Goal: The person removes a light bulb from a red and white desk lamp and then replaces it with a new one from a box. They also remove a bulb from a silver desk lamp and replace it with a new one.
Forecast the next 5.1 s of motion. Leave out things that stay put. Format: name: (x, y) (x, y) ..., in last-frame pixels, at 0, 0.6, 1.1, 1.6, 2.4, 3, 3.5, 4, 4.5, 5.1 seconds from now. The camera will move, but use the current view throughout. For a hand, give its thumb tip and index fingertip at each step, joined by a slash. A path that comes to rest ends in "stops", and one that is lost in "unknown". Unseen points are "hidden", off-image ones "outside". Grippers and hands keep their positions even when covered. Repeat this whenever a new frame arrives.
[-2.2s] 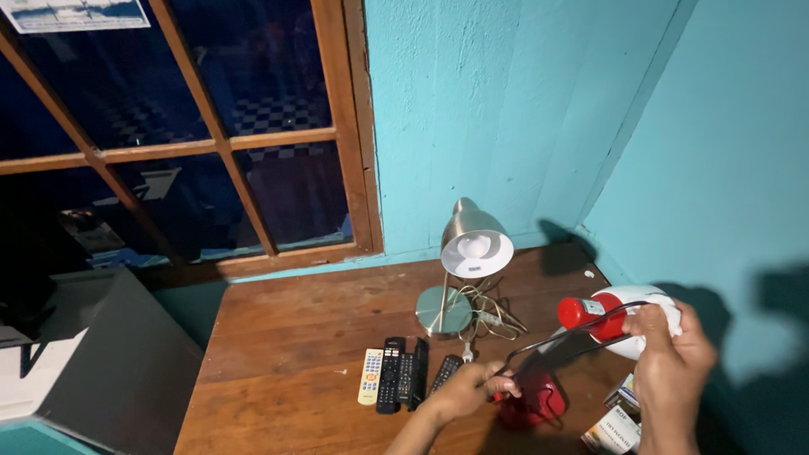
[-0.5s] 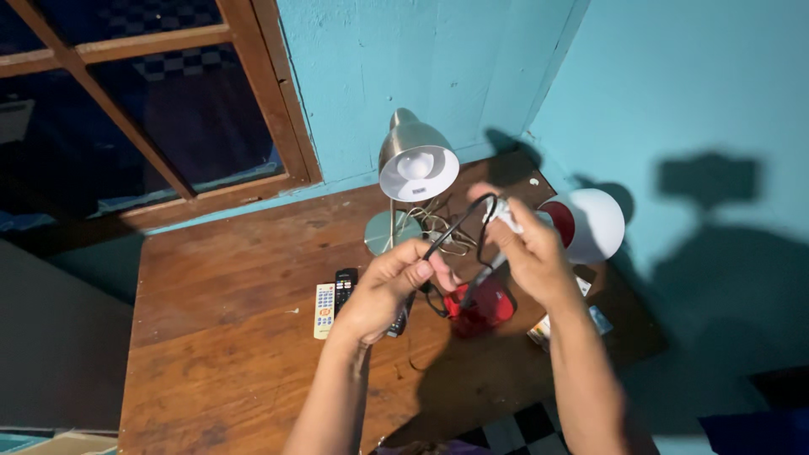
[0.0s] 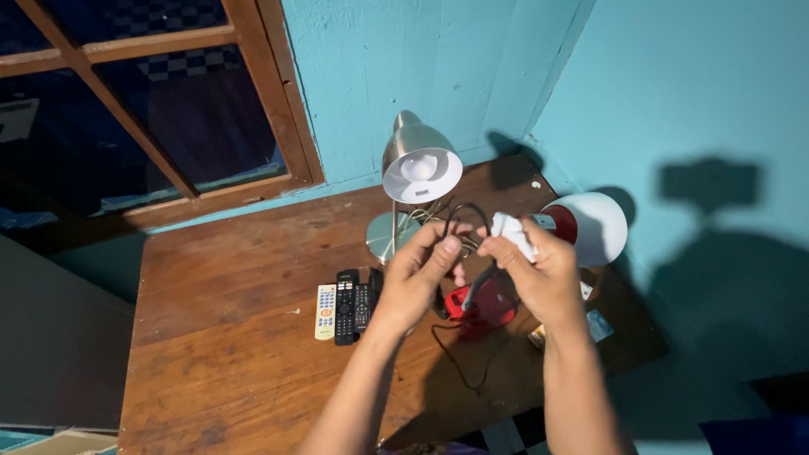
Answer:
crumpled white wipe: (512, 234) (513, 245) (483, 304) (525, 299) (491, 333) (548, 279) (522, 279) (506, 278) (512, 282) (504, 293)
black lamp power cord: (465, 215) (435, 242) (409, 223) (405, 255) (445, 284) (435, 257) (480, 291) (457, 259) (468, 266) (476, 266)
left hand: (456, 243)/(469, 235) (428, 215)/(436, 226) (370, 188)/(393, 197) (389, 202)/(394, 213) (388, 184)/(435, 184) (472, 276)/(465, 265) (490, 322)/(498, 307) (461, 273)/(473, 258) (490, 280)/(492, 251) (495, 269)/(498, 245)
right hand: (491, 243)/(487, 233) (508, 245)/(495, 240) (461, 299)/(457, 282) (510, 292)/(505, 279) (470, 338)/(474, 327) (523, 269)/(532, 262) (509, 270)/(505, 259) (502, 260)/(504, 249) (509, 261)/(508, 247) (498, 267)/(491, 251)

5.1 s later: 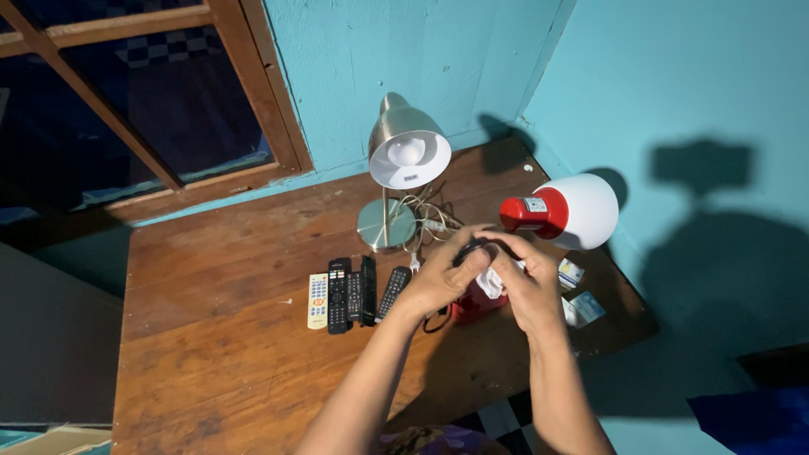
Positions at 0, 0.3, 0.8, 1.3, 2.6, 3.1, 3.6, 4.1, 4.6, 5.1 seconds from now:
red and white desk lamp: (550, 214) (550, 214) (550, 214) (550, 214) (558, 204) (571, 172) (552, 177) (545, 168) (543, 156) (581, 136)
crumpled white wipe: (497, 279) (500, 283) (507, 285) (461, 330) (498, 263) (515, 252) (511, 262) (502, 270) (499, 264) (512, 246)
black lamp power cord: (468, 253) (478, 251) (429, 243) (419, 275) (448, 260) (457, 238) (473, 257) (478, 236) (481, 228) (493, 219)
left hand: (487, 255)/(490, 231) (492, 255)/(494, 237) (461, 241)/(449, 257) (437, 219)/(435, 240) (459, 272)/(455, 267) (468, 242)/(474, 244) (506, 299)/(493, 284) (511, 278)/(486, 230) (511, 278)/(492, 229) (517, 273)/(501, 271)
right hand: (490, 253)/(483, 237) (492, 251)/(488, 242) (487, 255)/(487, 231) (445, 316)/(445, 308) (497, 237)/(500, 234) (517, 211)/(512, 207) (505, 224)/(501, 223) (484, 246)/(495, 208) (479, 237)/(502, 193) (489, 230)/(522, 182)

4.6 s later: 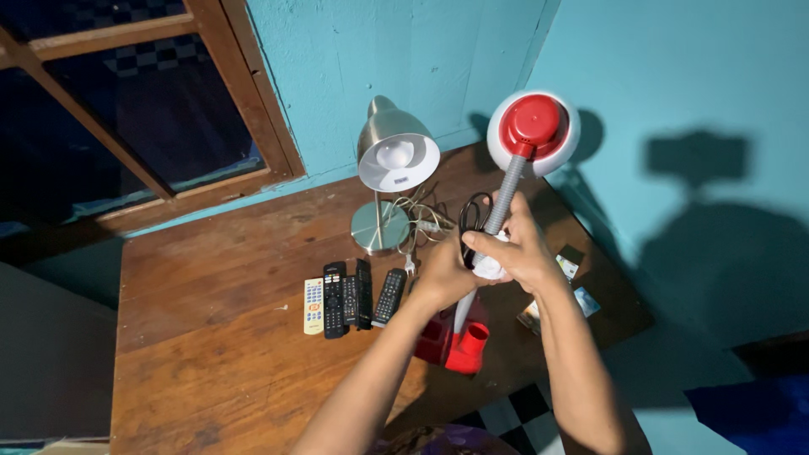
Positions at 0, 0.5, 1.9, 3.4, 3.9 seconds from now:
red and white desk lamp: (523, 154) (558, 136) (568, 129) (565, 89) (594, 94)
crumpled white wipe: (490, 263) (503, 245) (533, 228) (468, 348) (468, 348)
black lamp power cord: (471, 227) (482, 218) (455, 215) (448, 209) (462, 204)
left hand: (502, 277)/(482, 229) (508, 272)/(492, 271) (476, 237)/(471, 246) (488, 231)/(471, 252) (496, 242)/(489, 229)
right hand: (469, 237)/(491, 193) (479, 229)/(510, 180) (550, 180)/(536, 198) (540, 223)/(549, 215) (474, 193)/(464, 167)

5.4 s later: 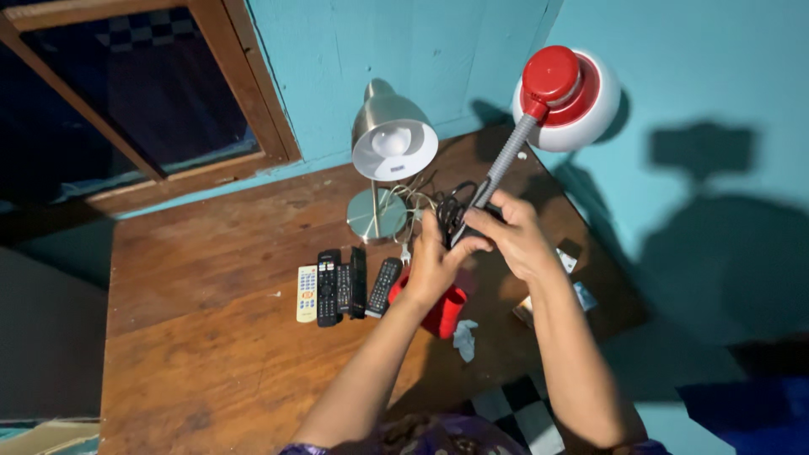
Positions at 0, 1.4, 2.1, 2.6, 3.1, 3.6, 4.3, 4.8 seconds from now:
red and white desk lamp: (544, 114) (502, 242) (509, 237) (511, 235) (514, 233) (514, 233) (514, 233) (521, 228)
crumpled white wipe: (465, 339) (465, 339) (465, 339) (465, 339) (465, 339) (465, 328) (473, 257) hidden
black lamp power cord: (454, 215) (428, 256) (426, 255) (406, 239) (422, 239) (425, 228) (429, 247) (465, 269)
left hand: (481, 239)/(450, 220) (439, 279)/(426, 265) (436, 273)/(420, 251) (424, 255)/(419, 235) (437, 244)/(429, 230) (441, 242)/(433, 224) (448, 231)/(422, 221) (492, 216)/(454, 207)
right hand: (469, 215)/(463, 200) (434, 260)/(442, 252) (440, 275)/(443, 265) (447, 272)/(454, 256) (456, 277)/(455, 270) (454, 338)/(459, 321) (459, 264)/(465, 247) (535, 234)/(539, 223)

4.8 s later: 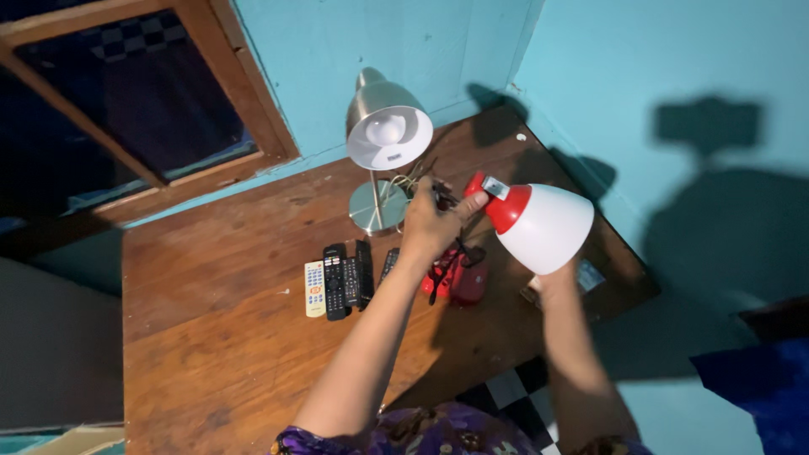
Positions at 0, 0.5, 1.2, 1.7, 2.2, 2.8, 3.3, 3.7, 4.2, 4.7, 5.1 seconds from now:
red and white desk lamp: (511, 211) (503, 208) (476, 200) (475, 200) (478, 199) (465, 207) (466, 220) (464, 221) (466, 217) (461, 210) (461, 206)
crumpled white wipe: hidden hidden (511, 246) (528, 246) hidden hidden (511, 195) (482, 173) hidden hidden hidden
left hand: (482, 200)/(444, 194) (469, 164)/(456, 181) (480, 143)/(467, 160) (475, 142)/(462, 163) (478, 146)/(466, 165) (474, 160)/(470, 177) (454, 162)/(458, 185) (461, 214)/(460, 201) (456, 209)/(455, 204) (459, 218)/(459, 210) (461, 220)/(460, 212)
right hand: (530, 217)/(533, 204) (550, 175)/(532, 176) (526, 208)/(510, 199) (513, 241)/(511, 235) (455, 306)/(451, 296) (457, 260)/(443, 232) (488, 190)/(479, 171) (459, 173)/(469, 152) (455, 159)/(456, 159) (453, 153)/(456, 160) (450, 152)/(455, 159)

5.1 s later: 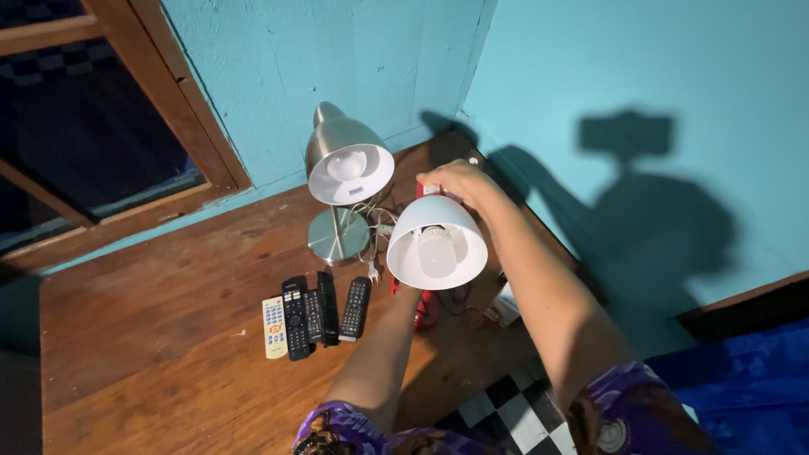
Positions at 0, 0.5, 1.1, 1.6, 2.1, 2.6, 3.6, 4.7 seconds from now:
red and white desk lamp: (436, 233) (439, 235) (443, 240) (446, 233) (450, 233) (453, 232) stops
crumpled white wipe: hidden hidden hidden hidden hidden (514, 181) (469, 178) (455, 188)
left hand: (433, 243)/(431, 234) (432, 238)/(430, 229) (436, 241)/(432, 230) (438, 241)/(434, 229) (439, 244)/(430, 230) (396, 206)/(437, 214) (423, 187)/(449, 193) (424, 212)/(423, 192)
right hand: (420, 178)/(424, 184) (457, 202)/(461, 174) (436, 216)/(448, 191) (439, 218)/(448, 194) (443, 212)/(451, 188) (501, 182)/(511, 163) (483, 183)/(470, 179) (485, 185)/(470, 179)

